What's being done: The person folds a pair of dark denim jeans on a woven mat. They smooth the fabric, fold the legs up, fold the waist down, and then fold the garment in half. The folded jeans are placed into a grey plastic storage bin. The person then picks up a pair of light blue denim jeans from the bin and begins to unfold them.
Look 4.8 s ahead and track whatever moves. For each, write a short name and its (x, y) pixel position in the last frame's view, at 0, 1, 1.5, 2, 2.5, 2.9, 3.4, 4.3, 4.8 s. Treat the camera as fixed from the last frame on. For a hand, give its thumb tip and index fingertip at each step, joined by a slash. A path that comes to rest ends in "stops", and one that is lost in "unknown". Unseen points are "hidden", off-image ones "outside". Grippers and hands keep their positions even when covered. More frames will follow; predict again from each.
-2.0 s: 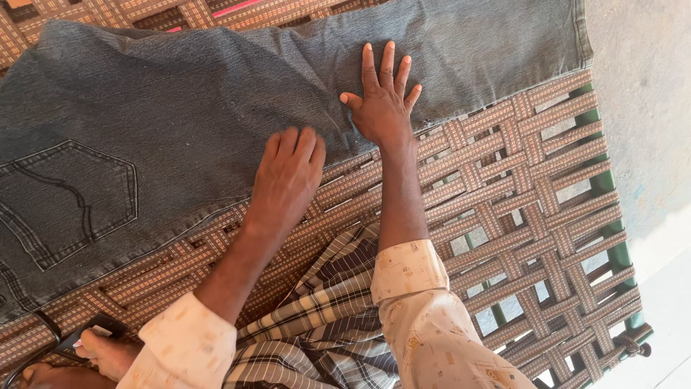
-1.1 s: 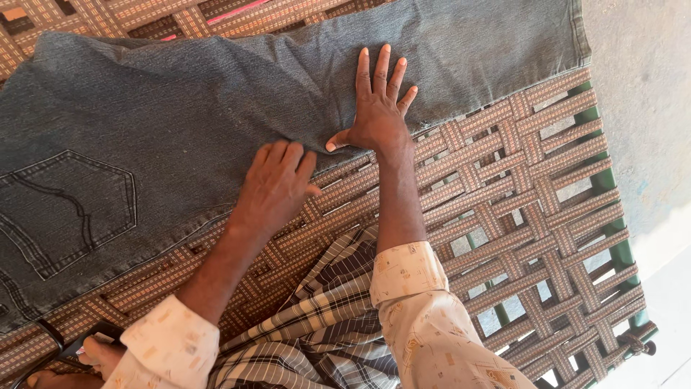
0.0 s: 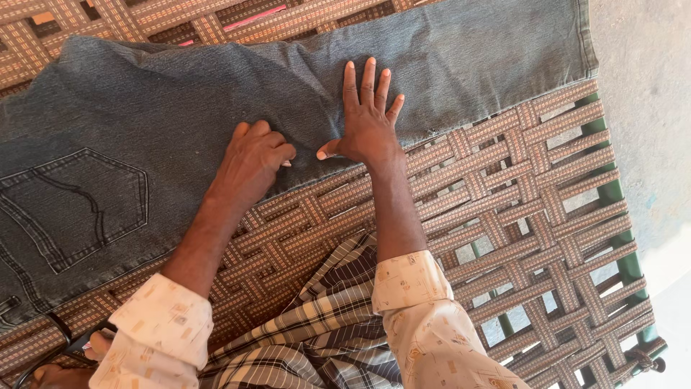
dark denim jeans: (232, 113) (228, 130) (223, 132) (243, 136) (245, 133) (241, 132) (227, 132) (220, 126) (226, 139)
left hand: (282, 156)/(288, 158) (317, 107)/(316, 69) (295, 117)/(228, 67) (235, 78)/(202, 91) (218, 72)/(213, 90) (232, 76)/(218, 79) (326, 104)/(299, 58) (337, 136)/(305, 78) (302, 142)/(294, 103)
right hand: (319, 160)/(351, 62) (318, 93)/(322, 53) (314, 96)/(328, 54) (320, 94)/(330, 57) (319, 94)/(325, 60) (318, 94)/(330, 60) (315, 93)/(326, 56) (347, 159)/(373, 64) (311, 151)/(328, 75)

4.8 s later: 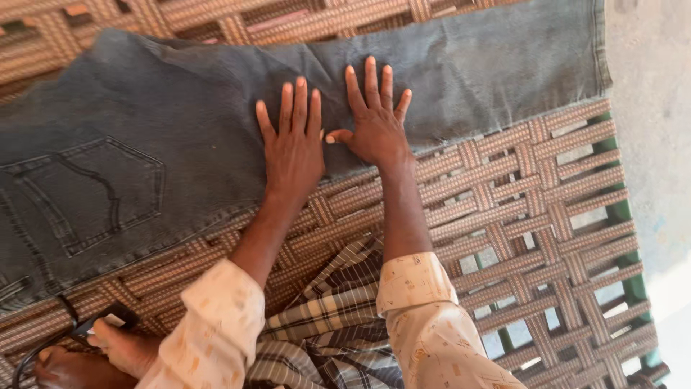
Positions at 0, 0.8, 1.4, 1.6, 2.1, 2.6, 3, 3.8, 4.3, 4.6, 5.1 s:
dark denim jeans: (246, 124) (254, 122) (237, 125) (237, 125) (247, 117) (232, 121) (227, 124) (244, 119) (237, 120) (237, 115) (245, 114)
left hand: (319, 133)/(315, 93) (267, 161)/(233, 124) (142, 191)/(123, 191) (90, 207)/(56, 216) (82, 236)/outside (56, 247)/outside (49, 250)/(18, 259) (46, 252)/(12, 269) outside outside outside
right hand: (327, 141)/(350, 68) (293, 111)/(308, 66) (298, 115)/(316, 78) (289, 127)/(308, 89) (280, 125)/(293, 88) (174, 250)/(139, 238) (149, 245)/(127, 236) (200, 211)/(190, 166) stops

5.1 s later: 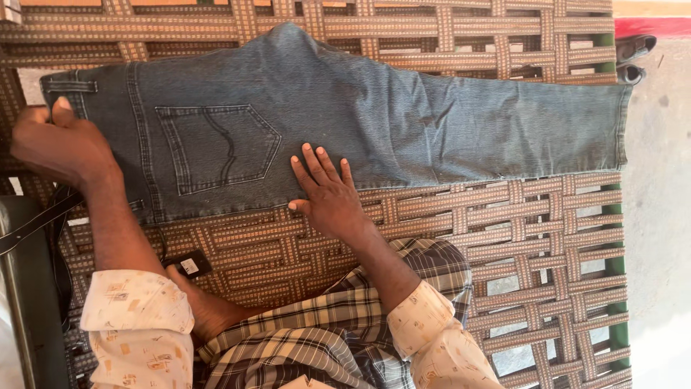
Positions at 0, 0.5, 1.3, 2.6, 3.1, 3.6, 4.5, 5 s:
dark denim jeans: (340, 124) (341, 121) (342, 124) (367, 121) (361, 125) (387, 120) (364, 121) (364, 122)
left hand: (60, 109)/(72, 128) (179, 83)/(162, 79) (348, 51)/(343, 45) (390, 157)/(371, 106) (437, 162)/(431, 110) (415, 143)/(397, 93) (429, 151)/(423, 103) (422, 170)/(414, 110)
right hand: (290, 204)/(294, 159) (319, 186)/(323, 162) (357, 122)/(373, 88) (375, 140)/(399, 95) (456, 124)/(473, 97) (482, 119)/(513, 90) (502, 126)/(535, 90) (602, 121)/(654, 106)

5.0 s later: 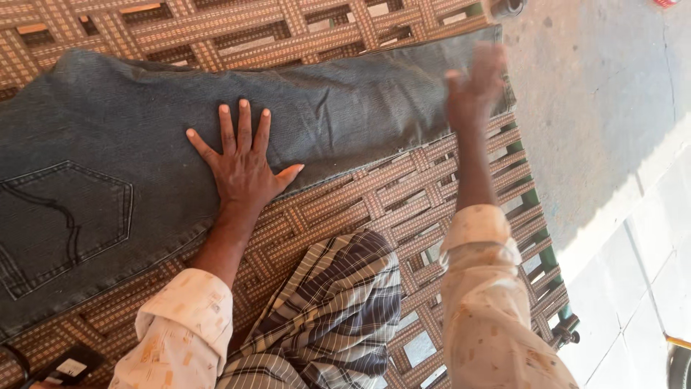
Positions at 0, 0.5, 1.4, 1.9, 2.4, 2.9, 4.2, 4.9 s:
dark denim jeans: (221, 140) (215, 141) (201, 149) (198, 156) (193, 160) (199, 157) (185, 160) (185, 159)
left hand: (301, 170)/(267, 112) (302, 170)/(267, 113) (293, 166)/(257, 119) (305, 129)/(284, 85) (285, 138)/(252, 94) (246, 140)/(184, 99) (94, 209)/outside outside
right hand: (455, 67)/(493, 40) (444, 53)/(482, 43) (346, 87)/(388, 63) (305, 122)/(302, 91) (286, 139)/(282, 101) (290, 141)/(284, 99) (202, 215)/(187, 150) (193, 228)/(173, 160)

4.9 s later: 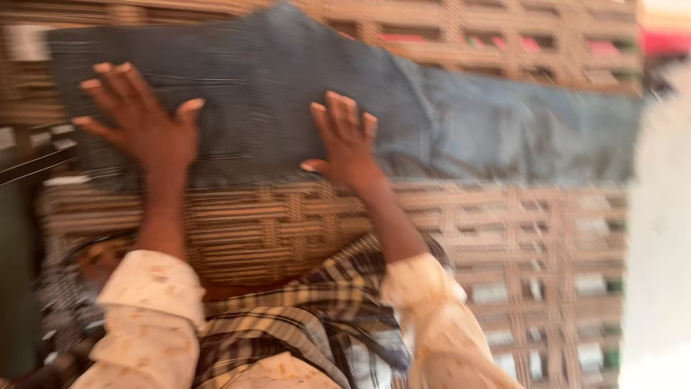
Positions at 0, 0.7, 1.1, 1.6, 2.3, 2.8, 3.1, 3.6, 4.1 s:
dark denim jeans: (329, 108) (350, 112) (333, 113) (331, 115) (340, 109) (333, 109) (327, 105) stops
left hand: (192, 93)/(111, 60) (428, 214)/(442, 176) (426, 215)/(433, 182) (429, 215)/(436, 182) (439, 201)/(440, 173) (453, 139)/(445, 142) (464, 128)/(446, 131) (445, 127)/(439, 120) (424, 131)/(415, 103)
right hand: (305, 168)/(319, 105) (473, 152)/(529, 142) (568, 174)/(563, 180) (621, 168)/(609, 166) (601, 143)/(625, 159) (484, 169)/(477, 151) (474, 158)/(480, 150) (446, 168)/(458, 152) (438, 176)/(443, 160)

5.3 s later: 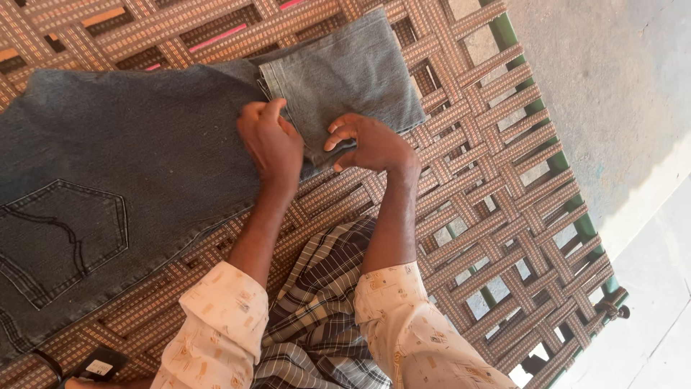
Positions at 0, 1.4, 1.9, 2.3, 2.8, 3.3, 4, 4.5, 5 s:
dark denim jeans: (189, 146) (202, 132) (204, 142) (183, 147) (166, 148) (115, 160) (108, 164) (105, 163) (94, 168)
left hand: (282, 117)/(279, 102) (340, 126)/(322, 85) (343, 127)/(320, 86) (338, 127)/(310, 84) (303, 143)/(280, 107) (143, 220)/(90, 188) outside outside outside
right hand: (337, 173)/(329, 151) (363, 38)/outside (397, 104)/(430, 77) (344, 47)/(379, 6) (291, 96)/(319, 65) (136, 197)/(139, 144) (112, 226)/(102, 180) (116, 220)/(101, 174) (118, 149)/(109, 109)

